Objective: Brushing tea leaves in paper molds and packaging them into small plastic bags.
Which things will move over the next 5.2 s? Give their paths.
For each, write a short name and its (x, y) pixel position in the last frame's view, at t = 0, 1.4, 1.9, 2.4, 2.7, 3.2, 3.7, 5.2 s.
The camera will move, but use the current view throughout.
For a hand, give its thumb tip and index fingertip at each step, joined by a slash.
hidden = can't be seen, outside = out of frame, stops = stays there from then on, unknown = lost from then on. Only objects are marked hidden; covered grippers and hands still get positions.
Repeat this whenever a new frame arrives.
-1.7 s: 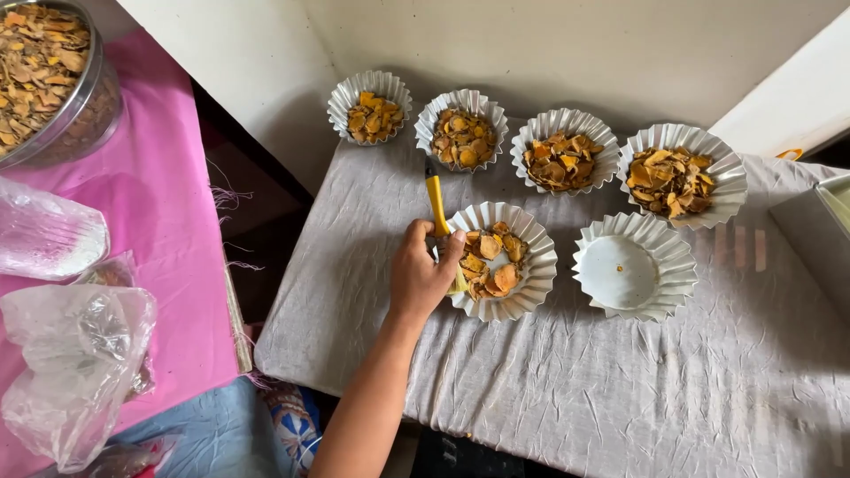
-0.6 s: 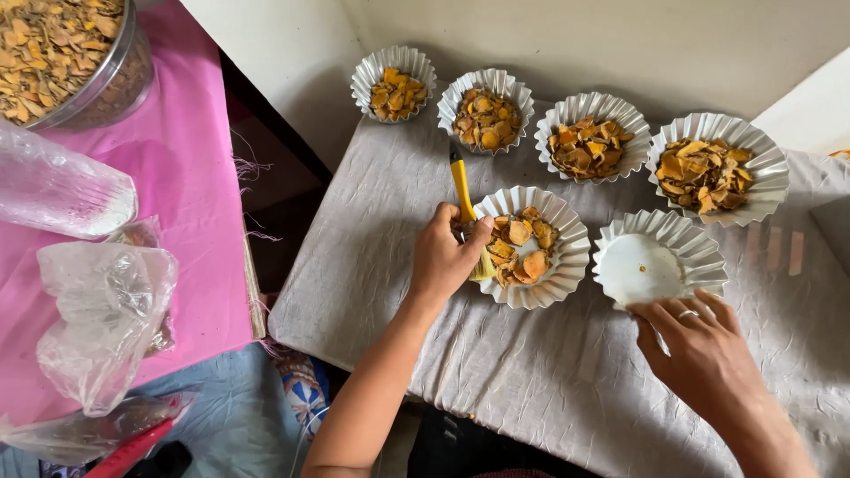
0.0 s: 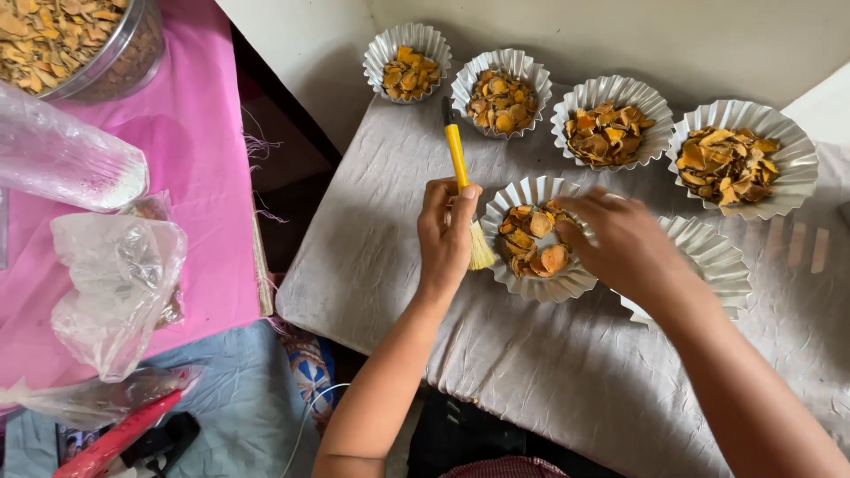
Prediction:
yellow-handled brush: (462, 183) (458, 199) (457, 205) (487, 228) (454, 193) (486, 199) (458, 204) (588, 231)
dried orange slice: hidden (556, 255) (549, 242) (584, 227) (651, 248) outside stops
left hand: (476, 191)/(477, 195) (482, 199)/(476, 196) (485, 207)/(477, 197) (503, 227)/(499, 217) (474, 195)/(473, 191) (503, 202)/(499, 199) (475, 203)/(474, 198) (610, 241)/(599, 233)
right hand: (566, 235)/(564, 210) (592, 265)/(597, 242) (556, 254)/(553, 248) (576, 226)/(565, 232) (654, 264)/(657, 249) (622, 313)/(633, 284) (557, 260)/(564, 267) (771, 381)/(772, 355)

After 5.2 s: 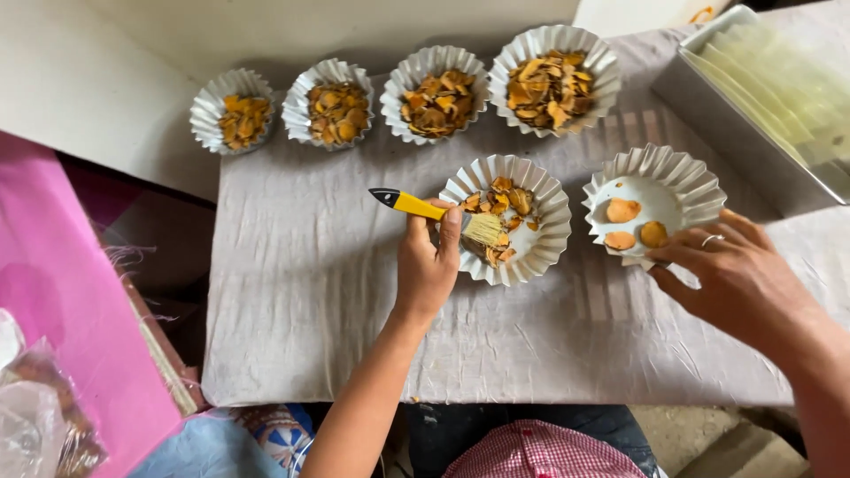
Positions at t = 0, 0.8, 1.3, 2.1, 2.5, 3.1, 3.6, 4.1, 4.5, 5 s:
yellow-handled brush: (436, 212) (439, 210) (430, 215) (452, 203) (482, 209) (410, 198) (409, 206) (417, 221) (404, 214) (423, 217)
dried orange slice: hidden hidden (527, 226) (691, 195) (644, 211) stops
dried orange slice: hidden hidden hidden hidden hidden hidden hidden (492, 234) (494, 236) (514, 217)
left hand: (454, 215)/(451, 209) (452, 210)/(454, 208) (442, 212)/(446, 206) (479, 203)/(478, 199) (493, 213)/(491, 204) (434, 196)/(434, 191) (429, 205)/(429, 197) (439, 218)/(437, 207) (421, 211)/(416, 199) (451, 213)/(442, 204)
right hand: (650, 276)/(645, 252) (521, 247)/(519, 236) (529, 255)/(524, 243) (682, 219)/(680, 199) (620, 269)/(627, 233) (571, 233)/(567, 211) (510, 231)/(504, 229) (628, 217)/(630, 205) (504, 235)/(504, 218) (524, 215)/(523, 207)

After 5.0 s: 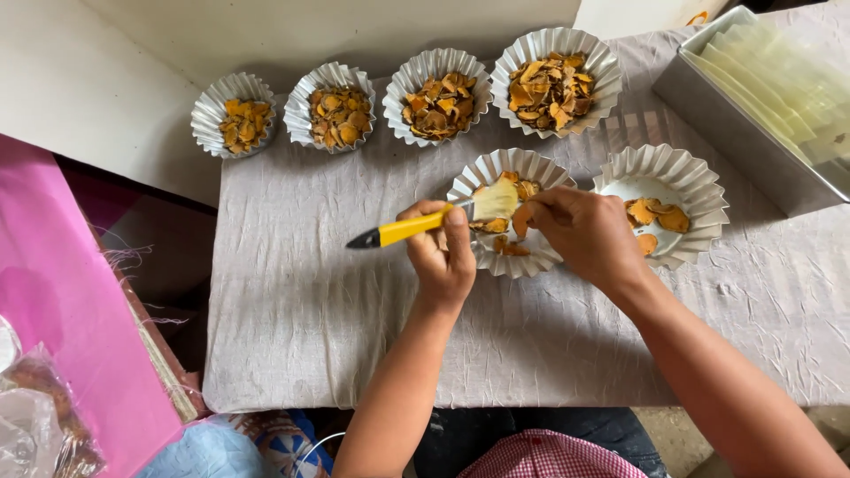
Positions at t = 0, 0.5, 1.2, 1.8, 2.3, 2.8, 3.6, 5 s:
yellow-handled brush: (430, 222) (424, 208) (428, 212) (466, 180) (438, 186) (447, 183) (461, 190) (473, 195)
dried orange slice: (522, 219) (646, 210) (650, 219) (650, 219) (650, 219) (650, 219) hidden hidden
dried orange slice: hidden hidden (522, 204) (575, 180) (604, 184) (631, 188) stops
left hand: (458, 216)/(449, 208) (451, 206)/(441, 201) (447, 202)/(438, 196) (500, 172)/(478, 171) (467, 176)/(450, 174) (473, 175)/(452, 170) (492, 185)/(477, 180) (496, 190)/(480, 181)
right hand: (531, 217)/(530, 209) (655, 207)/(654, 188) (514, 216)/(519, 212) (600, 178)/(594, 181) (565, 195)/(567, 179) (547, 201)/(539, 191) (608, 193)/(601, 175) (553, 161)/(553, 150)

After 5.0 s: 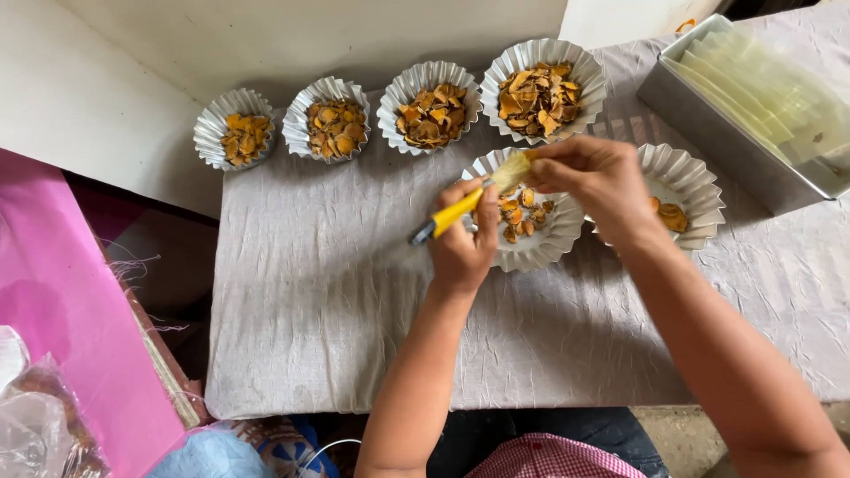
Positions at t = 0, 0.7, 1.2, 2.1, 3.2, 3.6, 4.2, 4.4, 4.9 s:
yellow-handled brush: (469, 202) (434, 204) (467, 213) (434, 200) (441, 205) (445, 205) (461, 217) (460, 207) (425, 202)
dried orange slice: hidden hidden hidden hidden hidden hidden (529, 181) (572, 173) hidden
left hand: (491, 197)/(475, 188) (460, 185)/(445, 180) (486, 196)/(472, 190) (460, 185)/(447, 179) (462, 191)/(449, 183) (468, 188)/(454, 182) (488, 198)/(478, 192) (487, 197)/(477, 189) (451, 187)/(439, 179)
right hand: (545, 169)/(546, 158) (525, 212)/(524, 197) (529, 196)/(524, 182) (528, 195)/(522, 181) (645, 201)/(658, 213) (519, 218)/(531, 218) (535, 180)/(537, 179) (577, 188)/(584, 177) (534, 192)/(529, 167)

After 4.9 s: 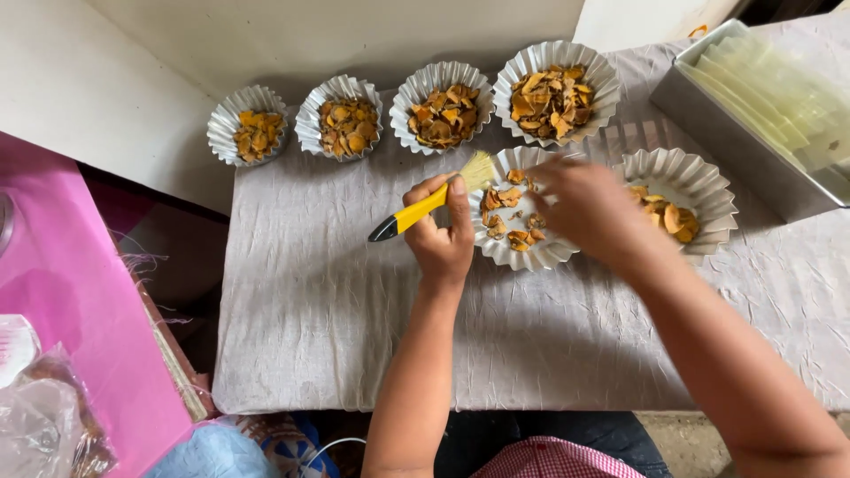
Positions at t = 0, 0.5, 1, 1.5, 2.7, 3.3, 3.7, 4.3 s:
yellow-handled brush: (433, 200) (436, 198) (486, 223) (449, 201) (485, 205) (453, 198) (454, 203) (466, 210)
dried orange slice: hidden hidden hidden hidden hidden hidden (520, 204) (588, 190)
left hand: (459, 186)/(447, 178) (463, 184)/(449, 179) (505, 202)/(491, 196) (475, 189)/(459, 179) (504, 201)/(490, 193) (479, 185)/(466, 176) (483, 191)/(468, 181) (498, 200)/(488, 192)
right hand: (541, 192)/(536, 167) (518, 203)/(520, 191) (552, 177)/(549, 172) (647, 216)/(656, 199) (551, 182)/(551, 170) (530, 217)/(526, 211) (524, 216)/(522, 208) (592, 204)/(593, 185)

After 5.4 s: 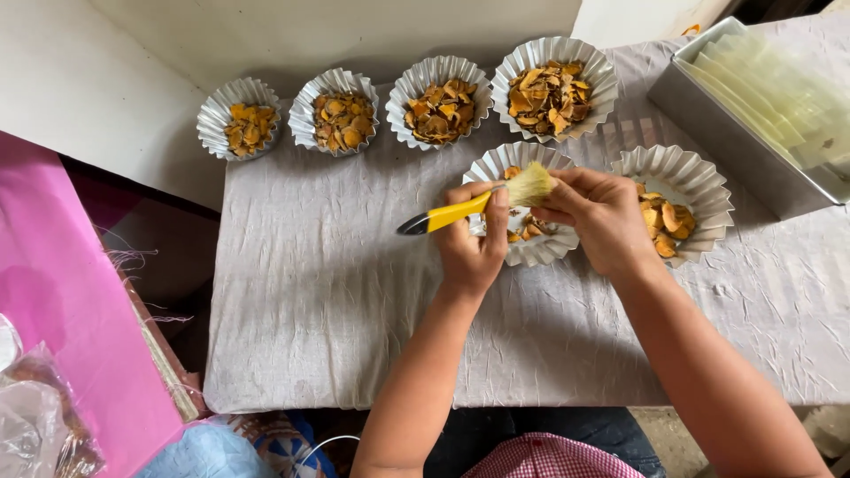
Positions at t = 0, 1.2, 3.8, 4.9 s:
yellow-handled brush: (475, 204) (439, 192) (501, 201) (267, 313)
fluted mold with dried slices: hidden hidden (243, 334) (254, 279)
left hand: (489, 193)/(475, 185) (464, 177)/(451, 171) (532, 202)/(524, 193) (282, 329)/(270, 329)
right hand: (546, 183)/(543, 178) (510, 197)/(511, 190) unknown

